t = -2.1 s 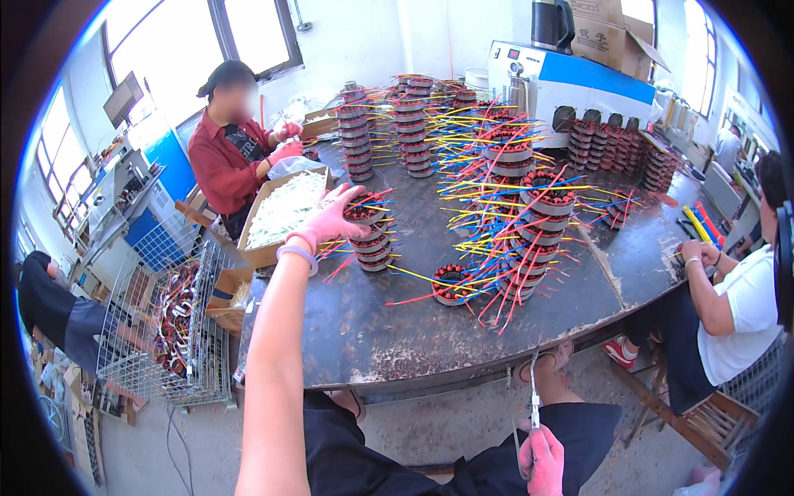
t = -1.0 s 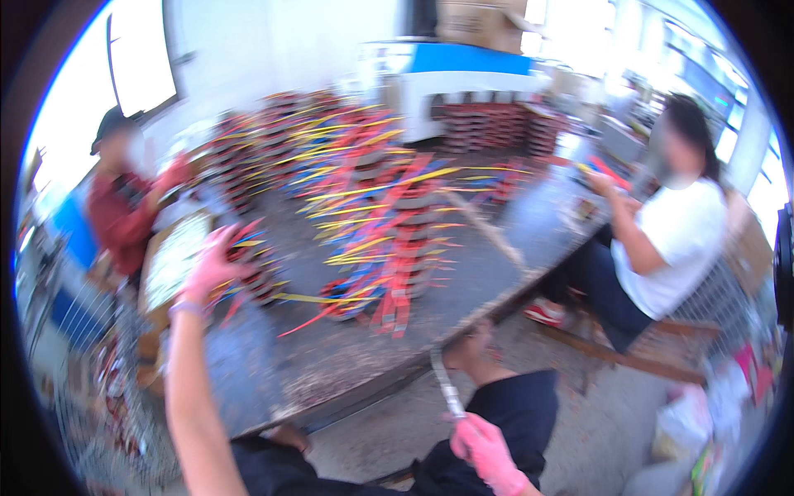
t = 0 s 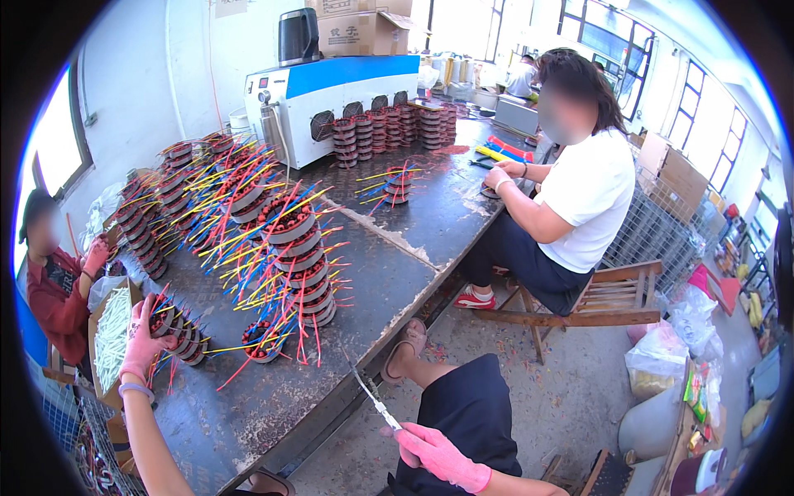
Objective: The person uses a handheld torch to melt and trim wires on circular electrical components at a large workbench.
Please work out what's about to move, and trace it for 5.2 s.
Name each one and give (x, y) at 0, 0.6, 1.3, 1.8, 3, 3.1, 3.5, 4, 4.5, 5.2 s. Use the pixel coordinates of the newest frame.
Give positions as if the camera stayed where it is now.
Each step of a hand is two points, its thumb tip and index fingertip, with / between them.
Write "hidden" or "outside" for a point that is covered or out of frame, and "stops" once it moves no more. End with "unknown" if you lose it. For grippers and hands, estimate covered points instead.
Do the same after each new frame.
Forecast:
handheld torch with white handle: (385, 413) (384, 414) (385, 413) (392, 409) (408, 410) (411, 410) (380, 443) (354, 455) stops
red-wound stator ring with colored wires: (262, 341) (262, 341) (262, 341) (262, 341) (266, 340) (264, 339) (236, 413) (240, 437) (245, 447) (234, 439)
left hand: (170, 346)/(150, 294) (169, 346)/(151, 294) (171, 346)/(150, 295) (179, 348)/(154, 295) (283, 361)/(252, 312) (281, 361)/(250, 312) (261, 435)/(222, 384) (268, 454)/(231, 404) (279, 460)/(254, 407) (282, 442)/(249, 402)
right hand: (397, 434)/(380, 433) (397, 434)/(379, 433) (396, 432)/(378, 433) (406, 428)/(392, 433) (421, 428)/(406, 434) (423, 429)/(408, 434) (394, 461)/(382, 461) (367, 471)/(358, 472) (370, 470)/(360, 472) (375, 471)/(362, 476)

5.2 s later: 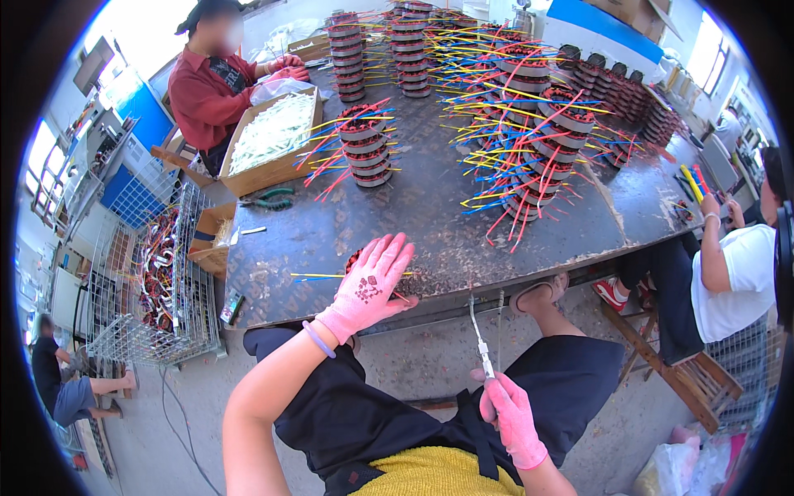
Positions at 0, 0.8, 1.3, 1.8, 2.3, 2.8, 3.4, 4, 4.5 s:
handheld torch with white handle: (485, 357) (471, 355) (456, 356) (454, 362) (445, 364) stops
left hand: (413, 302)/(412, 247) (355, 305)/(367, 247) (374, 306)/(368, 241) stops
right hand: (493, 378)/(471, 376) (475, 380)/(458, 375) (464, 380)/(447, 377) (461, 385)/(446, 382) (452, 385)/(438, 385) stops

